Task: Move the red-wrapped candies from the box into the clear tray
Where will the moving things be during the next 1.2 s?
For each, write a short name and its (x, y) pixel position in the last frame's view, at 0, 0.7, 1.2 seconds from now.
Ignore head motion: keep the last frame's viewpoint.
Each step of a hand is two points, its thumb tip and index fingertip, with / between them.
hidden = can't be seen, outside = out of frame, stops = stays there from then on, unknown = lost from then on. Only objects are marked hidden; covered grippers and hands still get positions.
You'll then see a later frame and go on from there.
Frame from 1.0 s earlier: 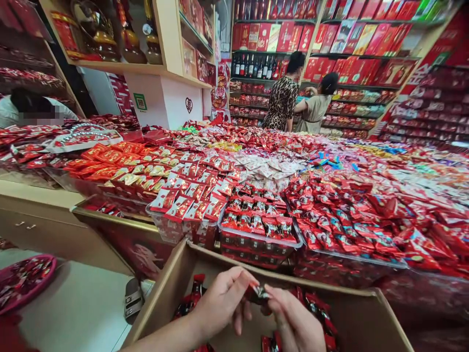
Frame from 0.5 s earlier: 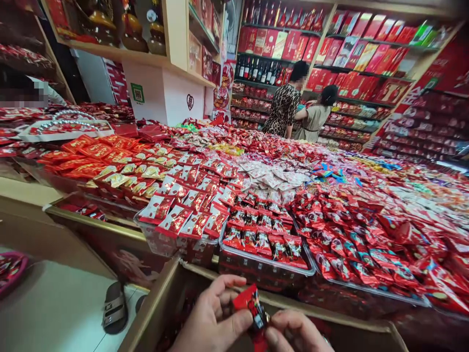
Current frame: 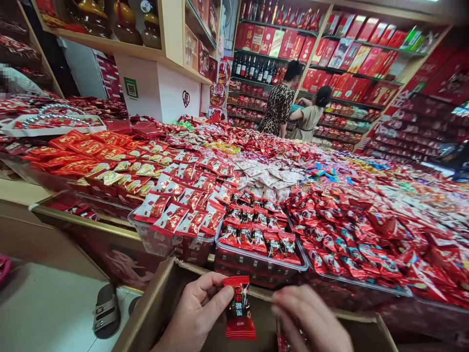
red and black wrapped candy: (238, 308) (236, 295) (241, 306)
left hand: (237, 287)/(239, 288) (232, 280)/(238, 277) (244, 311)/(238, 283)
right hand: (285, 292)/(277, 279) (289, 237)/(288, 242) (255, 295)/(250, 303)

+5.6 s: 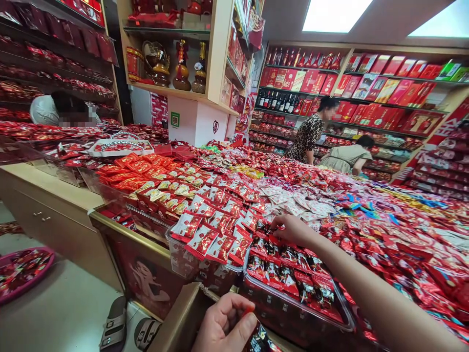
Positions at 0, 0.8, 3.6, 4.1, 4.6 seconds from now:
right hand: (276, 231)/(273, 229) (271, 332)/(270, 325) outside/(284, 351) unknown

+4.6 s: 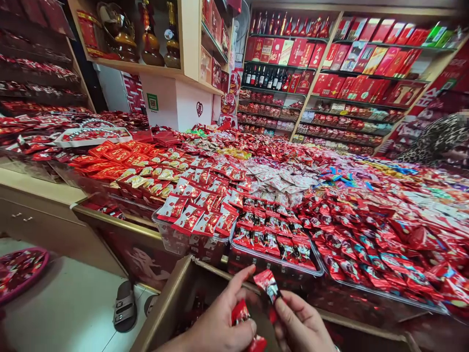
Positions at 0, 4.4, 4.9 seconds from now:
red and black wrapped candy: (245, 323) (250, 290) (253, 288)
left hand: (263, 326)/(258, 270) (241, 279)/(245, 261) (242, 275)/(244, 262)

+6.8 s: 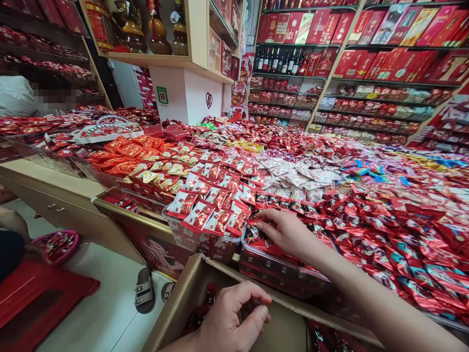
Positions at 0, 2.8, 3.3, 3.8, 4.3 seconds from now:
red and black wrapped candy: hidden (275, 349) (279, 331) (283, 331) (300, 254)
left hand: (264, 308)/(270, 304) (279, 348)/(283, 319) (277, 307)/(283, 315) (279, 316)/(275, 327) (262, 254)/(270, 240)
right hand: (259, 223)/(254, 221) outside (290, 319)/(286, 317) unknown

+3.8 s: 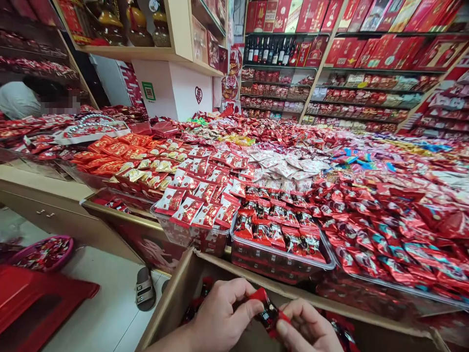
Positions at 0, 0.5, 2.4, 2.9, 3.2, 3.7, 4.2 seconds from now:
red and black wrapped candy: (269, 315) (284, 242) hidden hidden hidden hidden hidden
red and black wrapped candy: hidden hidden hidden (291, 291) (299, 299) (300, 225) (280, 228)
left hand: (265, 302)/(262, 313) (247, 244)/(255, 231) (283, 306)/(288, 274) (287, 262)/(291, 273) (293, 284)/(293, 282) (267, 232)/(268, 214) (265, 234)/(263, 224)

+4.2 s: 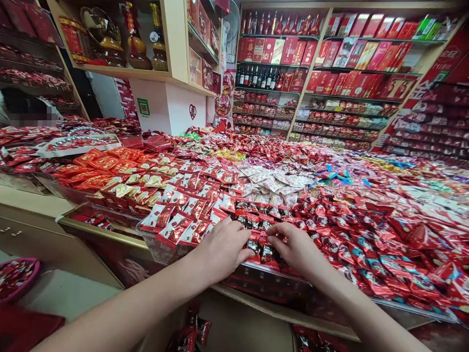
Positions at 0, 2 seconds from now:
left hand: (254, 252)/(252, 241) outside/(279, 318)
right hand: (270, 237)/(266, 237) (272, 331)/(269, 333)

